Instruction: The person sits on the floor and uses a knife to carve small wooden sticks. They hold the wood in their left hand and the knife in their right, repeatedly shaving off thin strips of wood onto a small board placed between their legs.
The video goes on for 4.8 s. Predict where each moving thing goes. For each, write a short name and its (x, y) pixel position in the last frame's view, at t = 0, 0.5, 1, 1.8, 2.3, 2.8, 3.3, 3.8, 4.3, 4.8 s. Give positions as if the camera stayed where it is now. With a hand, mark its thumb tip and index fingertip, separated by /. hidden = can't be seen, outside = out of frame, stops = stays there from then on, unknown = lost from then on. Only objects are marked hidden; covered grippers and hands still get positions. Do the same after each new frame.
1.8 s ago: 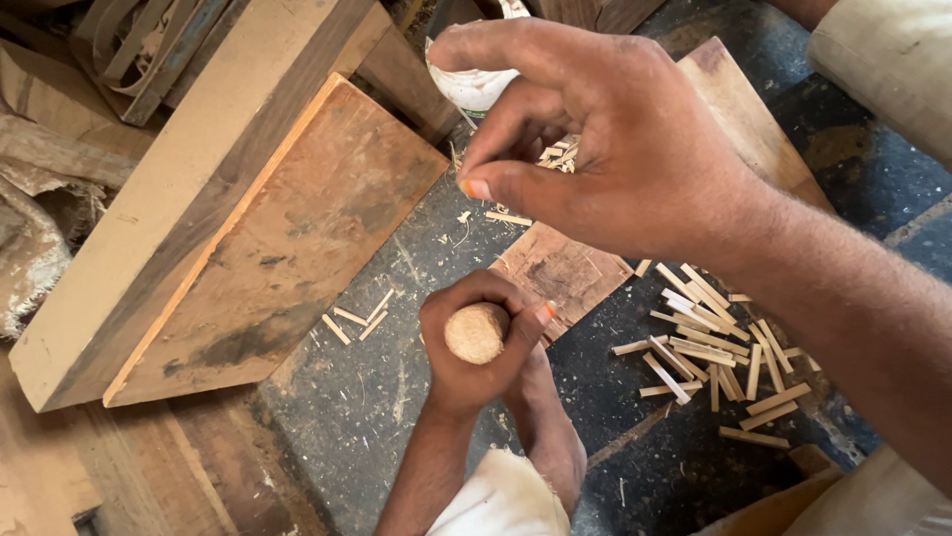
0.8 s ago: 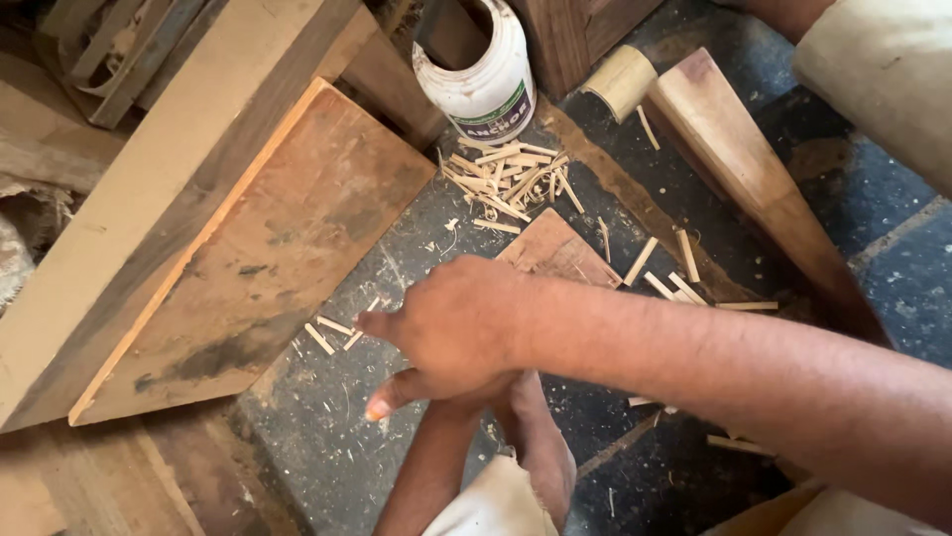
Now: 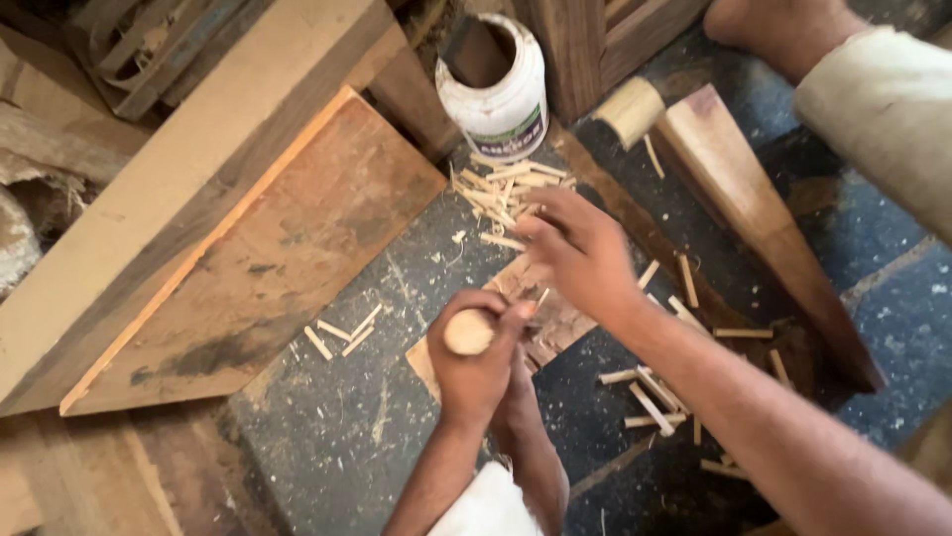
wooden-handled chisel knife: (472, 331) (419, 353) (428, 343) hidden hidden hidden hidden hidden hidden (462, 323)
left hand: (520, 310)/(503, 309) (440, 331)/(419, 340) (448, 322)/(426, 329) (490, 285)/(476, 291) (487, 302)/(471, 303) (493, 315)/(476, 311) (481, 300)/(460, 293) (498, 305)/(475, 293) (514, 310)/(488, 294) (497, 296)/(482, 295)
right hand: (525, 239)/(521, 213) (522, 331)/(502, 299) (525, 324)/(510, 293) (305, 343)/(259, 240) (329, 372)/(337, 336) (359, 364)/(416, 335) (340, 332)/(398, 312) (350, 318)/(419, 295) (332, 376)/(402, 334) (514, 237)/(505, 202)

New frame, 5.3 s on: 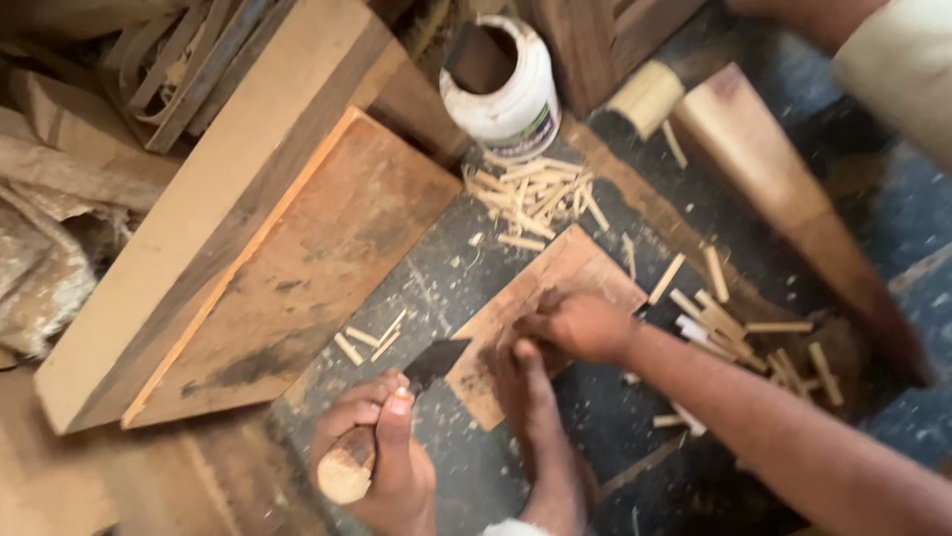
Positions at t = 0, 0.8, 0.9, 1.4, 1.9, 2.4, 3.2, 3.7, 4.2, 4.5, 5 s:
wooden-handled chisel knife: (385, 421) (469, 358) (469, 344) hidden hidden hidden (449, 380) (407, 419) (374, 459) (332, 479) (244, 530)
small carved wooden peg: hidden hidden hidden hidden hidden hidden hidden hidden (573, 299) (571, 284) (370, 313)
left hand: (396, 399)/(376, 414) (523, 337)/(504, 344) (527, 322)/(509, 328) (510, 342)/(499, 338) (524, 354)/(513, 345) (522, 359)/(512, 349) (535, 353)/(521, 338) (430, 389)/(409, 402) (412, 391)/(387, 415) (363, 403)/(340, 428) outside
right hand: (543, 349)/(521, 330) (501, 266)/(489, 185) (435, 255)/(406, 169) (329, 411)/(377, 358) (368, 391)/(442, 348) (367, 404)/(440, 360) (396, 370)/(448, 338) (532, 357)/(528, 326) (561, 322)/(548, 269) (545, 311)/(540, 267) (593, 280)/(580, 246)

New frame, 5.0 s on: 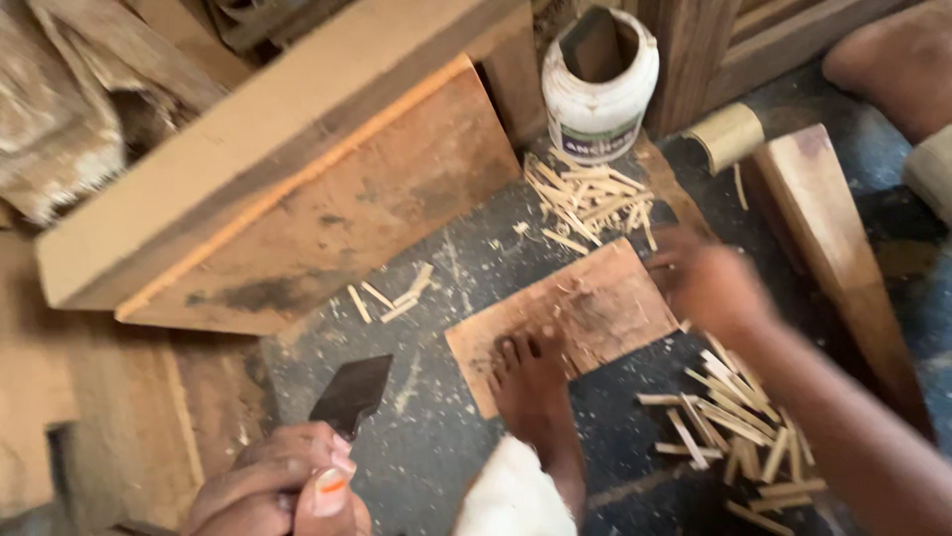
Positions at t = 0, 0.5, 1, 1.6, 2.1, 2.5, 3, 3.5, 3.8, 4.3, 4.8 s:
wooden-handled chisel knife: (324, 439) (378, 420) (378, 428) (354, 433) (348, 447) (379, 430) (498, 347) (509, 352) (509, 353) (521, 348) (609, 314)
small pale wooden stick: hidden hidden hidden hidden hidden (667, 339) (637, 337) (629, 339) (619, 345) hidden hidden
short flat wooden stick: (768, 321) (768, 321) (789, 263) (786, 280) stops
left hand: (332, 465)/(315, 491) (372, 447)/(358, 457) (362, 453)/(349, 456) (328, 465)/(320, 471) (357, 468)/(336, 470) (467, 366)/(431, 371) (573, 311)/(546, 325) (544, 328)/(511, 339) (548, 330)/(516, 343) (574, 328)/(546, 332) (685, 322)/(657, 318)
right hand: (667, 285)/(659, 249) (760, 294)/(773, 251) (818, 318)/(805, 282) (815, 362)/(828, 303) (800, 399)/(822, 334) (642, 346)/(638, 294) (622, 340)/(618, 300) (617, 344)/(614, 315) (615, 352)/(609, 324) (620, 346)/(612, 309) (692, 254)/(699, 203)

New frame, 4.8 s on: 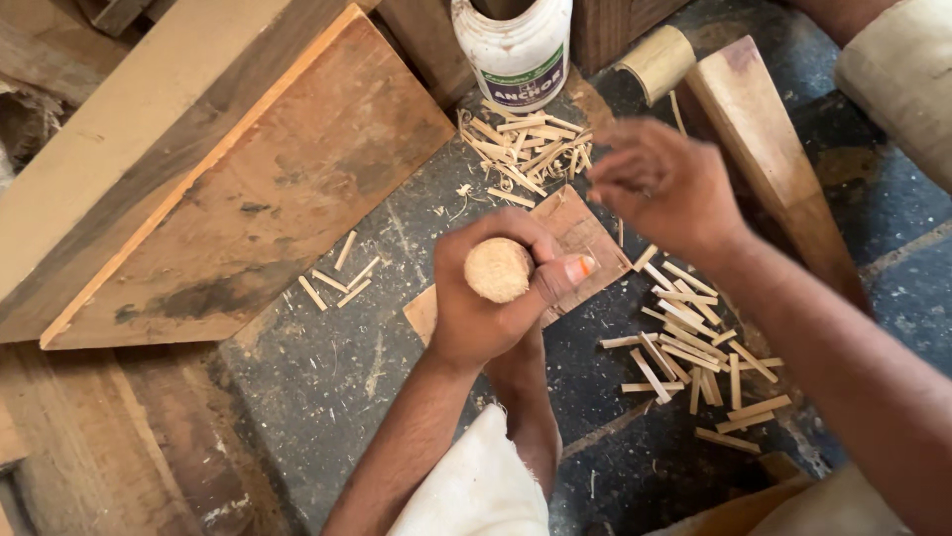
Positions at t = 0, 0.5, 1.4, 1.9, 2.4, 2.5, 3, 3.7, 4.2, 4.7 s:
wooden-handled chisel knife: (500, 270) (498, 281) (490, 340) (426, 333) (426, 333) (429, 334) (451, 327) (457, 317) (498, 289) hidden
left hand: (577, 267)/(548, 267) (574, 278)/(545, 276) (540, 320)/(502, 274) (484, 311)/(459, 310) (463, 322)/(435, 323) (467, 320)/(438, 323) (484, 312)/(458, 318) (490, 301)/(464, 307) (560, 266)/(539, 274) (537, 295)/(518, 300)
right hand: (599, 192)/(600, 137) (535, 116)/(537, 29) (345, 328)/(316, 221) (546, 220)/(528, 197) (542, 295)/(537, 267) (545, 296)/(536, 271) (542, 301)/(534, 282) (542, 304)/(534, 287) (579, 224)/(570, 184) (356, 192)/(289, 113)

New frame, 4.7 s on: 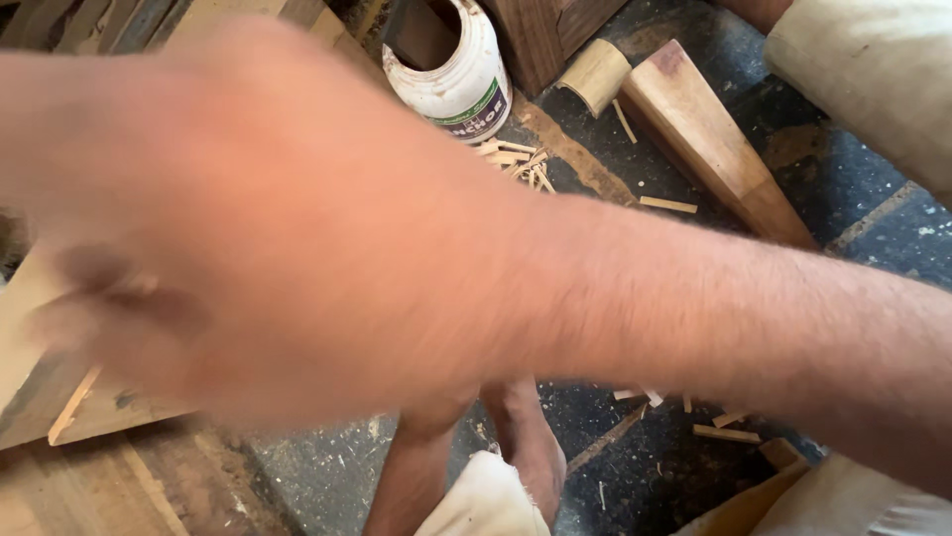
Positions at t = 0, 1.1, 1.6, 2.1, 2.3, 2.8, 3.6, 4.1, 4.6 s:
wooden-handled chisel knife: hidden hidden (385, 390) (379, 395) (381, 391) (442, 313) hidden hidden hidden
left hand: (493, 326)/(475, 334) (533, 326)/(516, 323) (416, 363)/(387, 375) (403, 373)/(376, 384) (405, 368)/(378, 379) (490, 284)/(473, 292) (495, 284)/(470, 278) (506, 296)/(482, 289) (505, 303)/(482, 296)
right hand: (258, 280)/(177, 227) (368, 404)/(372, 339) (538, 311)/(513, 271) (520, 325)/(504, 304) (521, 325)/(506, 304) (507, 237)/(487, 190) (310, 443)/(323, 378) (328, 398)/(356, 329) (376, 365)/(427, 316)

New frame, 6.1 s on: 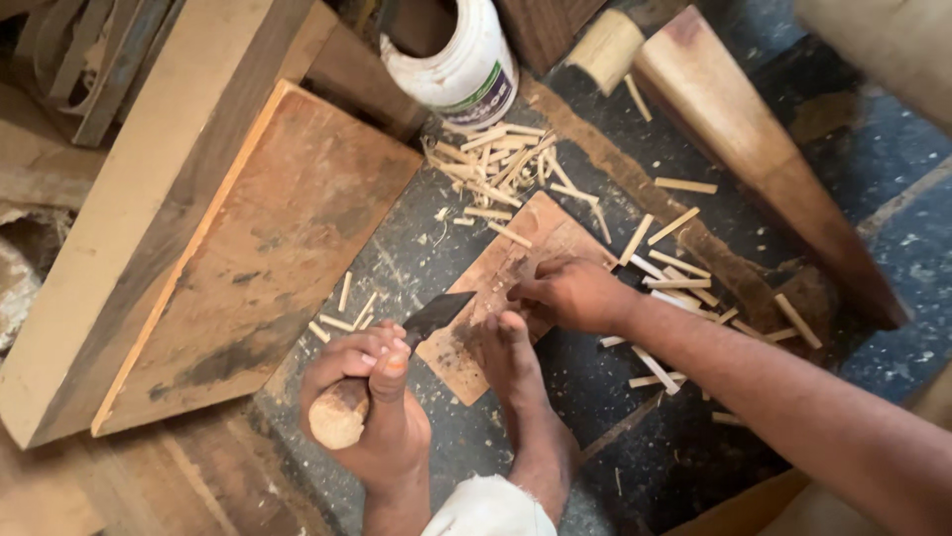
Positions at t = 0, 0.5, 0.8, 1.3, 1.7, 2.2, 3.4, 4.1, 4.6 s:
wooden-handled chisel knife: (379, 369) (395, 360) (438, 341) hidden hidden hidden (439, 428) (412, 420) (416, 404)
small pale wooden stick: hidden hidden hidden hidden hidden hidden (565, 315) (531, 358) (525, 344)
left hand: (396, 353)/(367, 365) (415, 347)/(387, 357) (469, 318)/(443, 323) (494, 317)/(473, 317) (484, 323)/(465, 326) (509, 287)/(493, 288) (499, 379)/(472, 376) (469, 372)/(444, 385) (462, 358)/(439, 373)
right hand: (535, 312)/(517, 296) (540, 308)/(526, 290) (547, 249)/(543, 231) (197, 375)/(131, 303) (379, 413)/(430, 365) (339, 397)/(414, 358) (560, 335)/(548, 280) (550, 356)/(529, 314) (541, 339)/(524, 303)

